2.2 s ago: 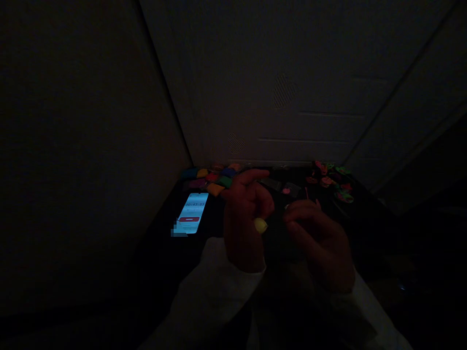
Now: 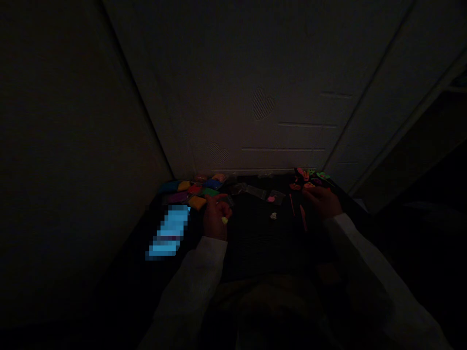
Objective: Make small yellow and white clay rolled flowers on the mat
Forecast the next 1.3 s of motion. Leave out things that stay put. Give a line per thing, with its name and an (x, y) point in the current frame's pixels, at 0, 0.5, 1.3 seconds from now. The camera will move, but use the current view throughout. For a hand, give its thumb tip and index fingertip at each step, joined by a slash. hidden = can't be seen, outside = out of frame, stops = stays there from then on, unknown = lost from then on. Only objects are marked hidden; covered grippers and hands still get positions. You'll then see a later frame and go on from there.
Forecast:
small yellow clay piece: (225, 221) (225, 225) (240, 231)
left hand: (206, 193)/(225, 196) (208, 197)/(229, 203) (234, 198)/(247, 202)
right hand: (303, 193)/(302, 192) (301, 182)/(303, 178) (273, 213)/(266, 188)

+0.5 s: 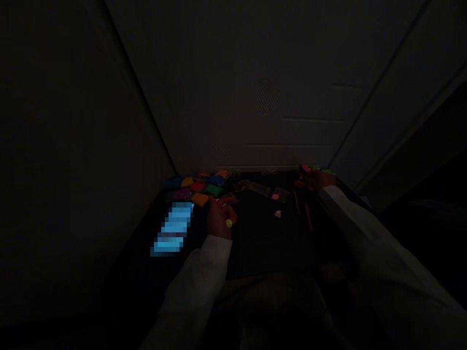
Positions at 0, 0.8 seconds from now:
small yellow clay piece: (229, 223) (245, 230)
left hand: (212, 195)/(234, 201) (239, 196)/(252, 200)
right hand: (306, 180)/(309, 176) (280, 213)/(273, 186)

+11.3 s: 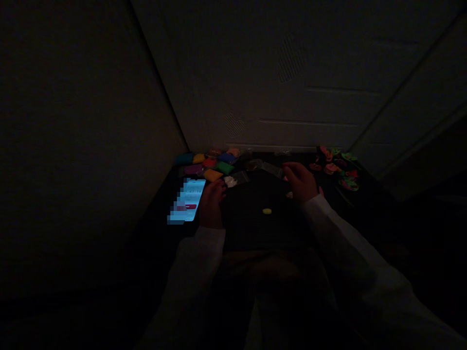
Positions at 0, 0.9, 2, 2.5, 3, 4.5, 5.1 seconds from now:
left hand: (220, 187)/(219, 181) (213, 188)/(213, 183) (212, 188)/(213, 183) (211, 188)/(213, 183) (211, 189)/(212, 183) (199, 191)/(201, 186) (200, 190)/(201, 185)
right hand: (285, 172)/(279, 166) (239, 206)/(240, 186) (236, 227)/(234, 202) (236, 229)/(233, 205) (235, 228)/(232, 204) (234, 222)/(230, 200) (235, 245)/(226, 218)

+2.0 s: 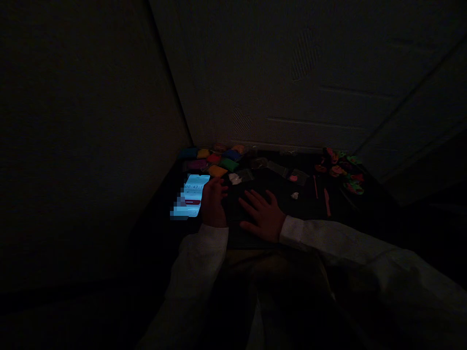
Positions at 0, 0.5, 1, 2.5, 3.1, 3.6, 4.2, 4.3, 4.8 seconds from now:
left hand: (218, 184)/(220, 179) (218, 184)/(219, 179) (217, 185)/(218, 179) (205, 186)/(206, 181) (206, 185)/(208, 180) stops
right hand: (242, 225)/(239, 200) (241, 227)/(238, 202) (240, 226)/(237, 201) (239, 220)/(235, 197) (240, 243)/(231, 215) (239, 244)/(230, 216) unknown

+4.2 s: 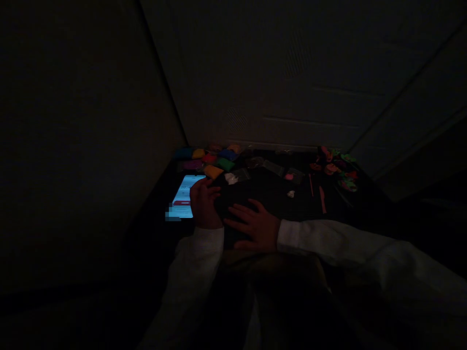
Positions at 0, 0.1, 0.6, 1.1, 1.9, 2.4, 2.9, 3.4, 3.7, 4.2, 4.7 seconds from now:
small yellow clay piece: hidden hidden hidden (260, 214) (270, 214) hidden hidden hidden hidden hidden hidden
left hand: (204, 185)/(205, 180) (204, 185)/(205, 180) (204, 186)/(206, 180) (211, 186)/(211, 181) (258, 209)/(257, 202) (218, 193)/(219, 185) (221, 194)/(221, 187) stops

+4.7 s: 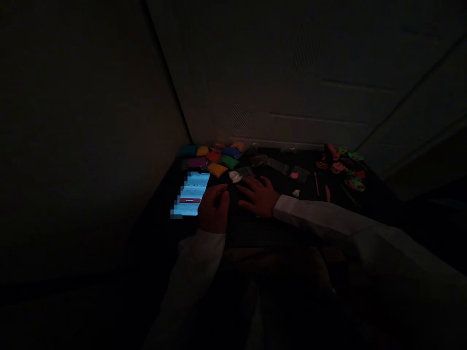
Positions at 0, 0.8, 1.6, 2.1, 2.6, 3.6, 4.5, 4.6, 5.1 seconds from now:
left hand: (227, 193)/(227, 185) (226, 193)/(225, 184) (227, 193)/(227, 186) (266, 223)/(265, 216) (246, 199)/(248, 192) (222, 194)/(220, 184) (238, 197)/(238, 194) (236, 197)/(236, 193) (233, 198)/(233, 192)
right hand: (239, 203)/(237, 186) (240, 207)/(237, 193) (250, 188)/(246, 185) (271, 212)/(267, 207) (260, 196)/(262, 195) (237, 215)/(240, 200) (248, 199)/(254, 196) (245, 202)/(251, 198) (248, 202)/(254, 199)

